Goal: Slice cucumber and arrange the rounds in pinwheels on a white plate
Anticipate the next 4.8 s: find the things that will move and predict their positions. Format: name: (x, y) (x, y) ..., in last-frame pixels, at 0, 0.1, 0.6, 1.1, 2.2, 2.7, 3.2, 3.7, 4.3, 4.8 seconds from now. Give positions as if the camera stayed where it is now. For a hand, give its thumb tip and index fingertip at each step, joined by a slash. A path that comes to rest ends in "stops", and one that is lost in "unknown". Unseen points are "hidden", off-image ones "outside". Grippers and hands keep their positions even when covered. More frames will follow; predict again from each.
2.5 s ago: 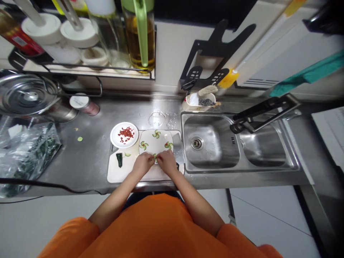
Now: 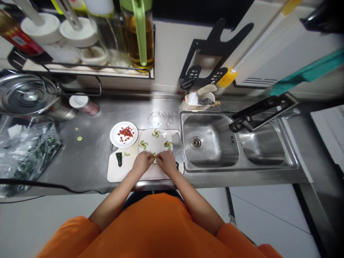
left hand: (153, 158)/(153, 158) (153, 158)/(153, 158) (153, 158)/(153, 160) (153, 159)/(153, 159) (153, 159)/(154, 159) (153, 159)/(153, 160) (152, 159)/(153, 160) (152, 159)/(153, 159) (139, 158)/(136, 153) (144, 157)/(142, 152)
right hand: (158, 157)/(157, 158) (158, 157)/(157, 158) (158, 157)/(157, 159) (159, 157)/(158, 159) (158, 157)/(158, 159) (158, 157)/(157, 159) (158, 157)/(157, 158) (159, 157)/(157, 157) (176, 155)/(172, 150) (175, 154)/(171, 150)

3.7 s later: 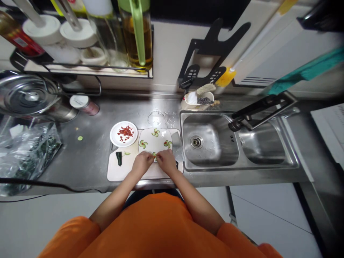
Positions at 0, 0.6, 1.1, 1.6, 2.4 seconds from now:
left hand: (152, 158)/(153, 158) (139, 157)/(136, 152) (143, 156)/(142, 152) (144, 155)/(143, 152) (140, 157)/(138, 152)
right hand: (158, 157)/(157, 157) (175, 154)/(172, 149) (174, 153)/(170, 149) stops

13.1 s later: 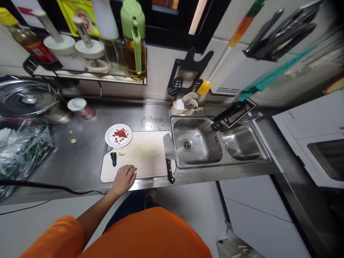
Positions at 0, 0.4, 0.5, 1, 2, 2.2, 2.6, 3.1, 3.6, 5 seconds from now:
empty white square plate: hidden (243, 228) (229, 205) (156, 125) (151, 120) stops
dark green cucumber piece: (113, 158) (113, 158) (113, 158) (113, 158) (113, 158) (113, 158) (113, 158) (115, 158) (143, 158) (147, 154)
black-handled kitchen knife: (169, 156) (169, 156) (169, 156) (169, 156) (169, 156) (169, 156) (169, 156) (170, 153) (174, 153) (153, 155)
left hand: (135, 174)/(136, 169) (135, 174)/(137, 169) (135, 173)/(137, 169) (136, 174)/(138, 169) (135, 173)/(138, 168) (135, 173)/(138, 168) (135, 173)/(137, 168) (119, 159)/(112, 154) (141, 160)/(142, 155) (149, 158)/(151, 153)

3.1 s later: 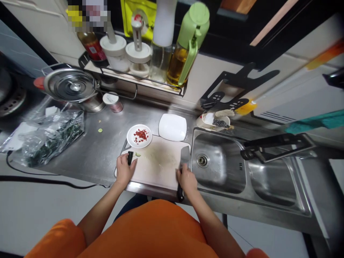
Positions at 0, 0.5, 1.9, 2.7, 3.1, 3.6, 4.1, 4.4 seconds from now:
dark green cucumber piece: (130, 158) (156, 165) (161, 163) stops
black-handled kitchen knife: (184, 168) (189, 169) (167, 165) (167, 174) stops
left hand: (134, 160)/(129, 153) (154, 167)/(157, 162) (162, 167)/(165, 163) stops
right hand: (178, 169)/(181, 165) (187, 179)/(190, 170) (174, 177)/(169, 168) (176, 192)/(171, 178) (177, 192)/(171, 179) (177, 192)/(171, 178) (177, 190)/(170, 178) (176, 188)/(170, 177)

